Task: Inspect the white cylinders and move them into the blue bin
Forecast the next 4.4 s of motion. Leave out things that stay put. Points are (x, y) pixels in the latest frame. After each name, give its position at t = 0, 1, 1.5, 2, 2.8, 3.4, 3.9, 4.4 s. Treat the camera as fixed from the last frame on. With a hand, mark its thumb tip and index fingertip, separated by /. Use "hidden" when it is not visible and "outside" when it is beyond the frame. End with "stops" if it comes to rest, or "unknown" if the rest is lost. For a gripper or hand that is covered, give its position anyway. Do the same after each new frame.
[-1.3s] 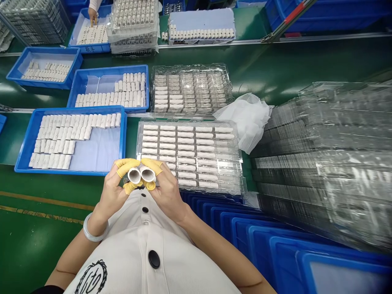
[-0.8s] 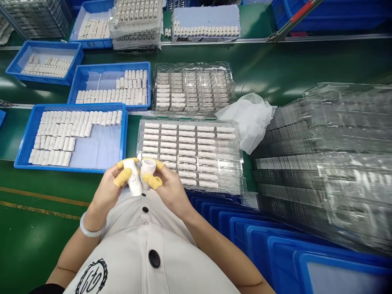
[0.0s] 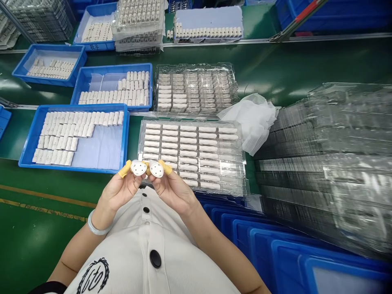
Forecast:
white plastic cylinder: (138, 167) (137, 174) (133, 173) (132, 172) (133, 170) (133, 170) (133, 172) (133, 173)
white plastic cylinder: (156, 169) (159, 173) (153, 174) (157, 178) (153, 176) (157, 172) (156, 172) (157, 176)
right hand: (157, 160)/(152, 164) (155, 162)/(148, 164) (162, 155)/(143, 162) (151, 168)/(147, 167) (159, 160)/(146, 158) (166, 152)/(146, 158) (160, 160)/(148, 156) (162, 156)/(150, 162)

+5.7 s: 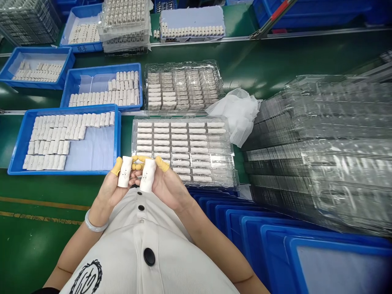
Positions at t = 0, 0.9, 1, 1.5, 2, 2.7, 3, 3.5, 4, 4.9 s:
white plastic cylinder: (125, 171) (127, 172) (127, 173) (135, 172) (190, 156) (217, 137) stops
white plastic cylinder: (148, 175) (155, 178) (157, 179) (154, 178) (202, 162) (215, 143) stops
white plastic cylinder: hidden hidden hidden hidden hidden hidden hidden hidden (91, 159) (130, 165)
white plastic cylinder: hidden hidden hidden hidden hidden hidden hidden hidden (99, 155) (143, 162)
left hand: (120, 157)/(137, 162) (122, 158)/(138, 160) (124, 159)/(138, 162) (132, 160)/(140, 159) (153, 172)/(153, 168) (139, 168)/(140, 167) (106, 157)/(105, 155) (71, 149)/(68, 148) (99, 155)/(102, 154) (136, 169)/(139, 152)
right hand: (155, 152)/(138, 158) (150, 164)/(150, 168) (150, 163)/(151, 170) (143, 171)/(144, 166) (190, 153)/(190, 151) (220, 149)/(215, 142) (214, 149)/(215, 141) (179, 157)/(178, 151) (135, 161)/(132, 156) (142, 167)/(138, 150)

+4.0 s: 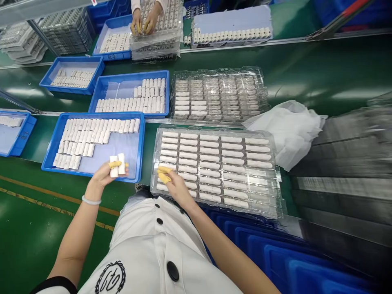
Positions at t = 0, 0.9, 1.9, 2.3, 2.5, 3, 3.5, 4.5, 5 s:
white plastic cylinder: (114, 166) (163, 185) (154, 182) (155, 184) (155, 184) (157, 182) (160, 188) (152, 182) (156, 184)
white plastic cylinder: (122, 163) (179, 184) (177, 188) (177, 189) (178, 190) (178, 188) (187, 196) (180, 191) (187, 192)
left hand: (122, 163)/(125, 162) (169, 189)/(175, 172) (145, 174)/(153, 174) (145, 176)/(153, 178) (145, 176)/(153, 178) (147, 174)/(155, 176) (155, 171)/(169, 183) (147, 168)/(165, 173) (152, 169)/(169, 177)
right hand: (160, 174)/(157, 168) (176, 188)/(177, 172) (178, 178)/(175, 180) (179, 180)/(175, 182) (180, 180)/(177, 183) (181, 178)/(178, 179) (184, 183)/(173, 179) (184, 177)/(171, 175) (187, 179)/(176, 181)

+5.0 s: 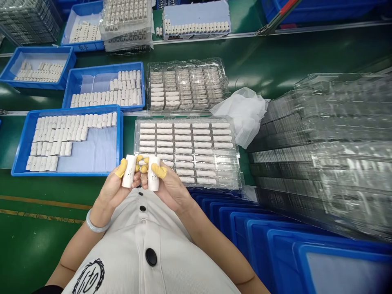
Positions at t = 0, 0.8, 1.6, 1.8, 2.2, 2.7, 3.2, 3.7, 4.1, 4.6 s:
white plastic cylinder: (129, 171) (130, 169) (128, 171) (129, 171) (129, 172) (131, 173) (134, 174) (136, 177) (133, 175) (151, 177)
white plastic cylinder: (154, 173) (152, 169) (152, 171) (151, 173) (152, 173) (156, 176) (156, 178) (156, 179) (159, 181) (174, 173)
left hand: (125, 157)/(141, 162) (125, 157)/(139, 159) (123, 156)/(141, 162) (124, 155)/(141, 161) (124, 158)/(139, 164) (129, 161)/(141, 165) (132, 164)/(140, 162) (140, 178)/(141, 159) (129, 162)/(141, 168) (145, 168)/(146, 159)
right hand: (153, 161)/(146, 164) (155, 159)/(144, 157) (160, 153)/(145, 154) (159, 155)/(143, 156) (154, 161)/(146, 158) (160, 155)/(146, 158) (162, 158)/(148, 157) (162, 159)/(148, 156) (158, 163)/(150, 164) (149, 172)/(154, 165)

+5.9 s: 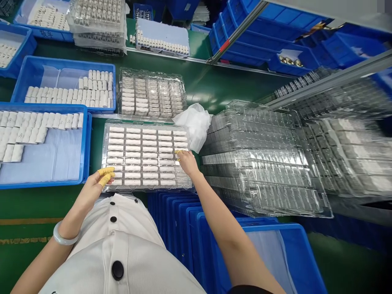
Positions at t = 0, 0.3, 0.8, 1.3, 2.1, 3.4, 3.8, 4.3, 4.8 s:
white plastic cylinder: hidden hidden hidden hidden (78, 179) (90, 182) (84, 187) (93, 179) (93, 178)
white plastic cylinder: hidden hidden hidden hidden (89, 172) (104, 184) (106, 182) (111, 178) (111, 178)
left hand: (114, 174)/(113, 171) (99, 174)/(100, 170) (17, 159)/(13, 159) (5, 152)/(1, 153) (83, 172)/(92, 166) (92, 188)/(91, 175) (81, 179)/(90, 172) (85, 171)/(93, 174) (84, 173)/(94, 173)
right hand: (175, 159)/(177, 155) (183, 166)/(182, 157) (170, 166)/(169, 156) (147, 169)/(146, 170) (88, 173)/(87, 169) (104, 186)/(96, 175) (102, 186)/(104, 175) (110, 171)/(107, 172) (110, 171)/(106, 173)

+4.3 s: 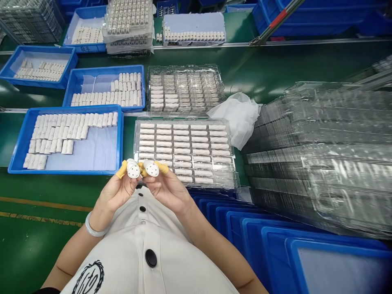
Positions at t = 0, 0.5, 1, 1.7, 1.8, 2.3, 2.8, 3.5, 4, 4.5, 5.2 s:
white plastic cylinder: (133, 169) (133, 168) (132, 168) (130, 169) (130, 169) (129, 167) (132, 168) (129, 165) (131, 165) (130, 162) (130, 161)
left hand: (125, 162)/(134, 164) (124, 164)/(135, 164) (124, 164)/(134, 164) (125, 160)/(139, 160) (125, 159)/(140, 165) (123, 157)/(139, 157) (129, 159)/(139, 158) (123, 156)/(138, 156) (126, 156)/(139, 156) (125, 151)/(143, 156) (124, 152)/(139, 153)
right hand: (150, 162)/(148, 162) (150, 161)/(147, 163) (150, 161)/(145, 164) (152, 174)/(146, 164) (150, 168)/(143, 163) (157, 156)/(141, 164) (152, 168)/(147, 165) (158, 155)/(143, 161) (154, 159)/(147, 155) (156, 152)/(145, 157) (156, 155)/(148, 150)

